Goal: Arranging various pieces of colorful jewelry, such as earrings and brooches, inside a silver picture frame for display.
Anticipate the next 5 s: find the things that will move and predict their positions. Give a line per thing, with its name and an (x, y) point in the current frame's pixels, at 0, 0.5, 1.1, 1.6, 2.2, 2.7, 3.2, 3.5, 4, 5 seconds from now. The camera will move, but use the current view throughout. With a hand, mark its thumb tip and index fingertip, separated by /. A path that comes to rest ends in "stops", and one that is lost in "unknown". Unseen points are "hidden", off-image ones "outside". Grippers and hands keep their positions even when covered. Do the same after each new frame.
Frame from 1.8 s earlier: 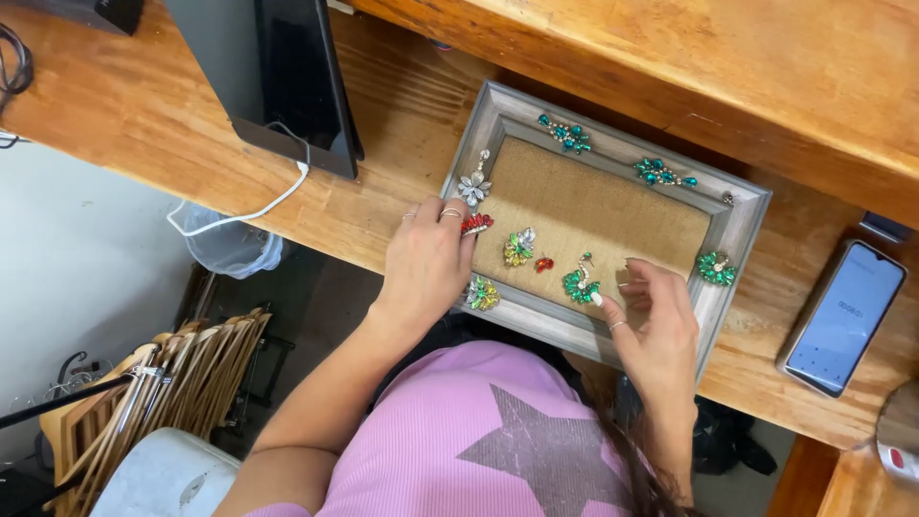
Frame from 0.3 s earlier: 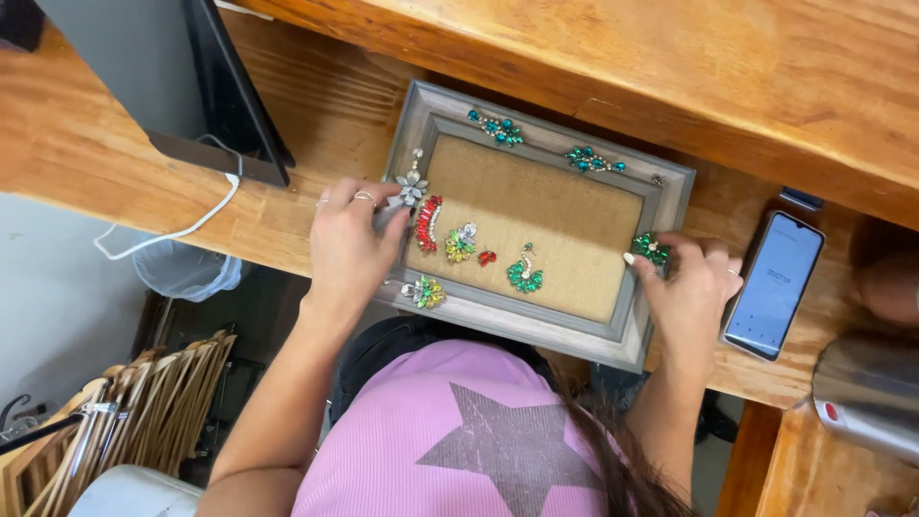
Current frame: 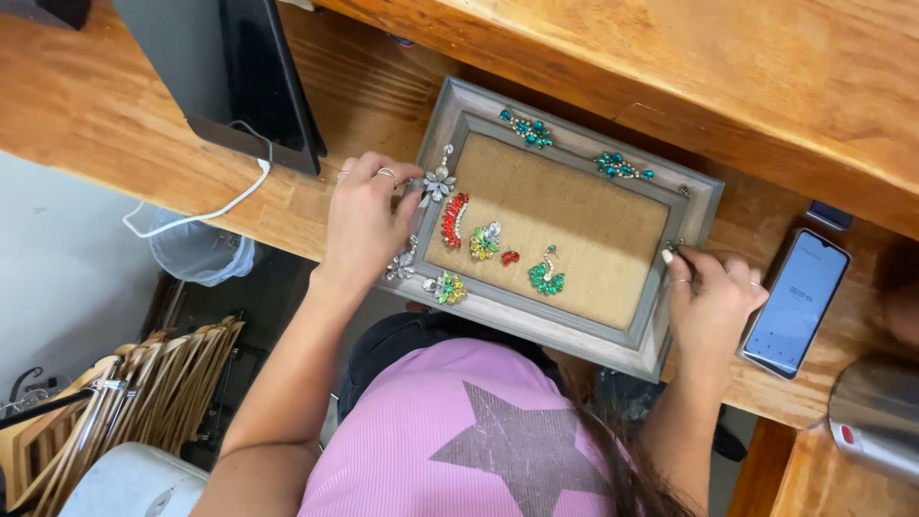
green fan earring: (672, 251) (672, 195) (634, 230) stops
silver flower earring: (438, 181) (449, 181) (455, 187) (463, 183) (491, 188) stops
teal drop earring: (620, 167) (620, 167) (620, 167) (620, 167) (620, 167) (621, 162) (590, 154) (569, 149) (536, 207) (549, 205)
silver flower earring: (402, 264) (402, 264) (402, 264) (402, 264) (402, 264) (405, 261) (408, 259) (404, 257) (411, 259) (540, 307)
left hand: (414, 191)/(418, 174) (440, 187)/(454, 159) (446, 179)/(452, 163) (461, 174)/(466, 167) (489, 175)/(494, 164) (443, 212)/(441, 202) (393, 250)/(392, 225) (401, 270)/(393, 237) (410, 272)/(403, 258) (529, 312)/(532, 263)
right hand: (675, 260)/(683, 249) (674, 202)/(679, 188) (619, 267)/(627, 252) (621, 284)/(620, 282) (628, 288)/(636, 274) (620, 184)/(634, 162) (627, 152)/(627, 144) (581, 156)/(581, 145) (541, 228)/(537, 214) (548, 291)/(548, 284)

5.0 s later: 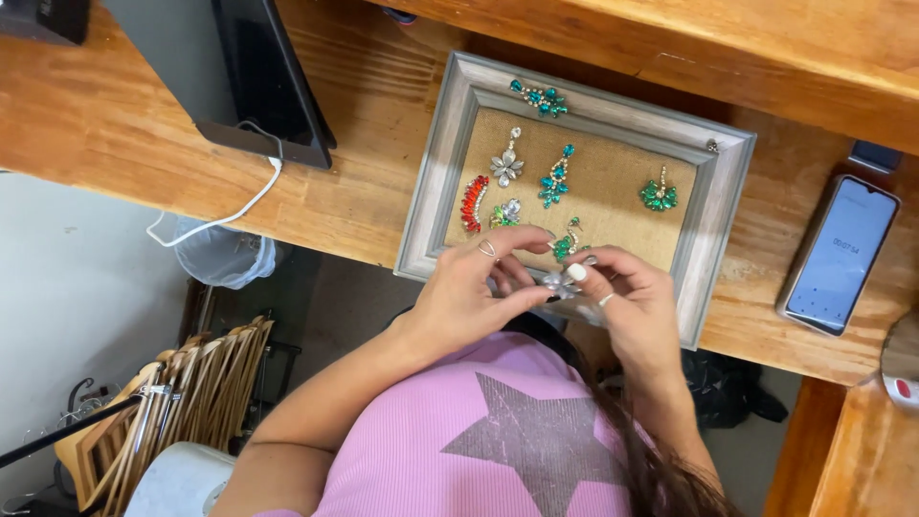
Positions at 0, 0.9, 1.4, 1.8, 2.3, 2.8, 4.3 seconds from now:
silver flower earring: (561, 284) (615, 263) stops
yellow-green cluster earring: hidden (472, 268) (485, 268) (574, 213) (605, 184) (613, 176) (613, 176)
teal drop earring: (541, 98) (541, 98) (541, 98) (541, 98) (541, 98) (518, 85) (591, 234)
small silver stud: (712, 145) (712, 145) (712, 145) (712, 145) (712, 145) (724, 143) (666, 232)
left hand: (551, 291)/(550, 240) (485, 287)/(463, 247) (482, 275)/(475, 263) (561, 214)/(579, 207) (604, 174)/(619, 165) (585, 136)/(601, 113) (581, 235)/(621, 201)
right hand: (568, 267)/(568, 259) (631, 249)/(640, 228) (666, 247)/(677, 231) (672, 253)/(681, 241) (676, 258)/(687, 244) (732, 147)/(731, 139) (679, 237)/(664, 223)

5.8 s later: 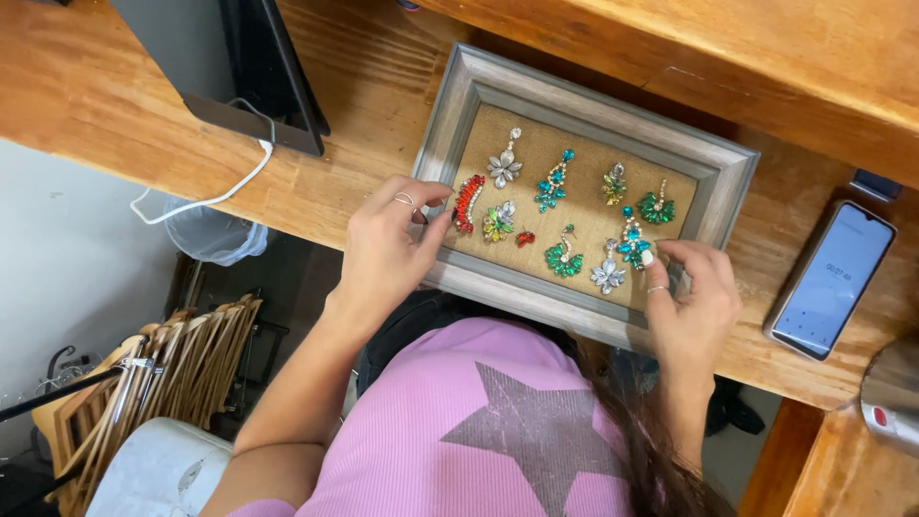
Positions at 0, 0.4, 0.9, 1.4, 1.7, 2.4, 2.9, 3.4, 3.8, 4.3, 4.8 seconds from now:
silver flower earring: (607, 273) (607, 273) (607, 273) (607, 273) (607, 273) (607, 273) (607, 276) (696, 290) (677, 302) (681, 306) (670, 307)
curved red jeweled piece: (468, 203) (470, 201) (471, 197) (476, 206) (431, 178) (436, 196) (423, 213) stops
yellow-green cluster earring: (498, 221) (498, 221) (498, 221) (498, 221) (498, 221) (498, 221) (504, 218) (443, 166) (445, 165) hidden hidden
left hand: (448, 213)/(453, 193) (454, 220)/(453, 201) (456, 218)/(449, 188) (471, 228)/(468, 200) (423, 206)/(419, 166) (447, 233)/(442, 225) (504, 233)/(494, 213) (435, 164)/(428, 151) (456, 169)/(448, 148) (509, 167)/(529, 134) (495, 172)/(506, 140)
right hand: (652, 256)/(659, 242) (649, 270)/(651, 268) (650, 272)/(651, 268) (637, 275)/(640, 271) (643, 274)/(644, 272) (635, 274)/(647, 268) (596, 283)/(619, 280) (681, 294)/(713, 270) (670, 301)/(684, 282) (671, 290)/(684, 278) (643, 284)/(646, 276)

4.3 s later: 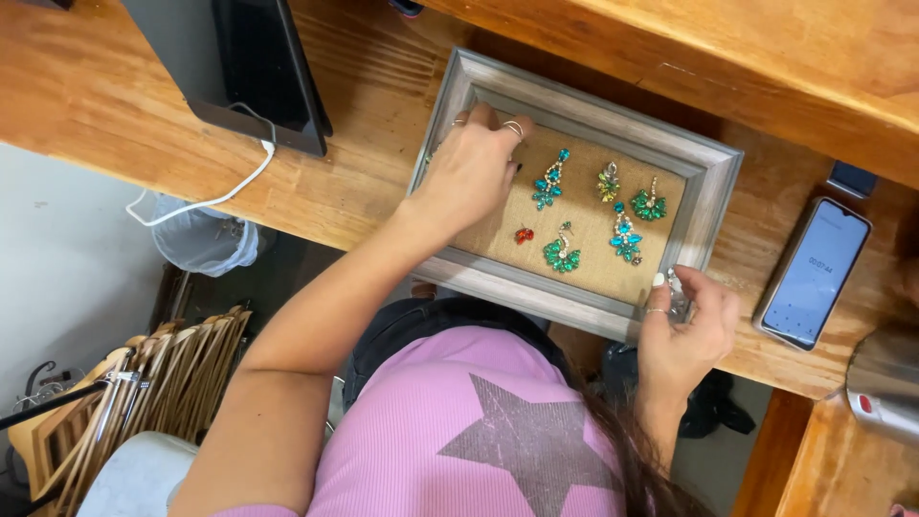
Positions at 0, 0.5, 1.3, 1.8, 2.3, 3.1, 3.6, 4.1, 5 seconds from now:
green fan earring: (649, 204) (649, 204) (649, 204) (649, 204) (649, 204) (649, 204) (647, 202) (690, 222) (683, 252)
silver flower earring: (498, 161) (491, 158) (451, 138) stops
teal drop earring: (625, 234) (625, 234) (625, 234) (626, 225) (573, 304) (591, 301) stops
green fan earring: (561, 254) (561, 254) (561, 254) (561, 254) (561, 254) (495, 253) (447, 252) (458, 258) hidden
left hand: (507, 165)/(526, 134) (494, 170)/(504, 139) (469, 178)/(474, 144) (528, 246)/(543, 226) (487, 279)/(497, 281) (560, 268)/(560, 254) (460, 258)/(461, 248) (475, 261)/(466, 258) (507, 227)/(509, 212)
right hand: (664, 283)/(676, 270) (638, 276)/(641, 269) (635, 268)/(635, 263) (623, 239)/(640, 224) (585, 305)/(577, 295) (646, 273)/(646, 262) (655, 214)/(668, 200) (699, 221)/(719, 228) (706, 252)/(710, 258)

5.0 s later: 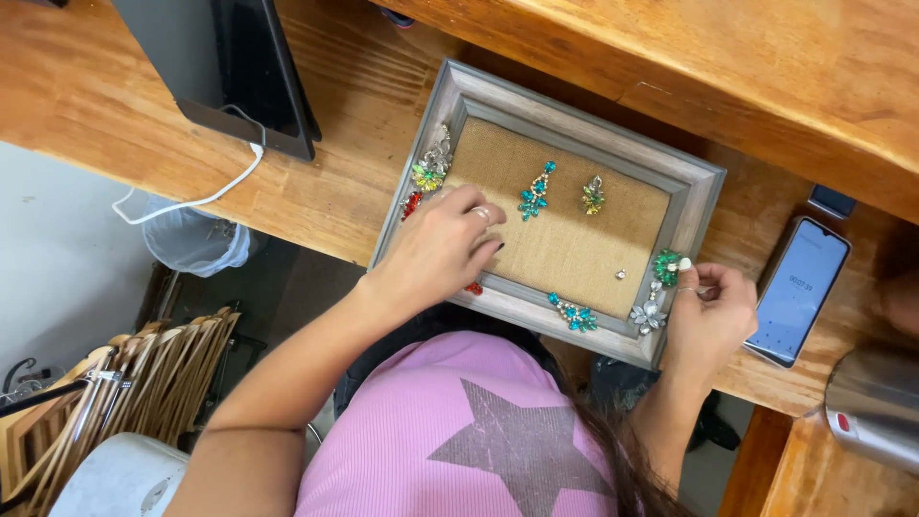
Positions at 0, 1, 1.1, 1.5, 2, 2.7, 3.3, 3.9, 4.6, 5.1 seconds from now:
teal drop earring: (536, 194) (545, 159) (541, 148) (536, 128) (541, 114) stops
yellow-green cluster earring: (593, 195) (593, 195) (593, 195) (593, 195) (593, 195) (587, 196) (623, 169) (645, 162) stops
left hand: (494, 239)/(496, 224) (535, 169)/(550, 152) (532, 134)/(551, 111) (523, 112)/(525, 106) (518, 106)/(522, 99) (493, 297)/(504, 274) (451, 257)/(459, 244) (464, 269)/(468, 259) (462, 268)/(470, 260) (473, 286)/(474, 263)
right hand: (691, 268)/(694, 274) (665, 287)/(670, 277) (660, 282)/(665, 276) (662, 281)/(665, 273) (606, 234)/(630, 212) (568, 215)/(601, 191) (635, 168)/(638, 155) (653, 180)/(657, 150) (650, 287)/(650, 274) (586, 321)/(597, 309)

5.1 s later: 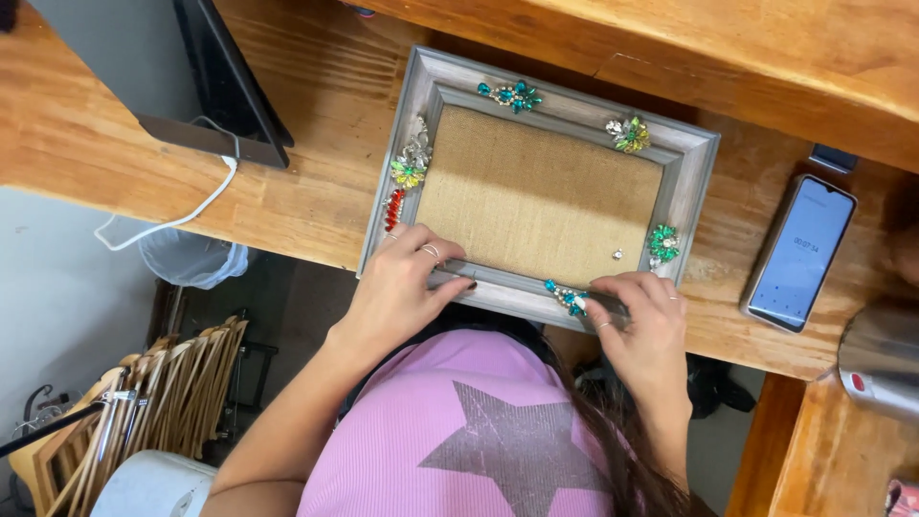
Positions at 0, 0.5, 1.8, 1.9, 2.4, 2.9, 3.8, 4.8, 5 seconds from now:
teal drop earring: (567, 299) (560, 292) (495, 234) stops
small silver stud: (617, 254) (617, 254) (617, 254) (617, 254) (623, 251) (592, 248) (538, 243) (529, 241) (529, 241)
green fan earring: (415, 265) (415, 265) (415, 265) (415, 265) (415, 265) (415, 265) (434, 265) (488, 143) (486, 136)
left hand: (464, 278)/(462, 255) (465, 281)/(464, 279) (459, 222)/(464, 216) (467, 233)/(469, 211) (445, 238)/(440, 214) (415, 224)/(412, 217) (429, 274)/(427, 255) (475, 143)/(475, 134) (475, 138)/(474, 127)
right hand: (583, 303)/(594, 290) (563, 305)/(576, 299) (610, 254)/(617, 238) (639, 255)/(649, 242) (617, 259)/(632, 246) (604, 261)/(609, 259) (543, 248)/(539, 245) (577, 280)/(582, 262) (594, 279)/(602, 264)

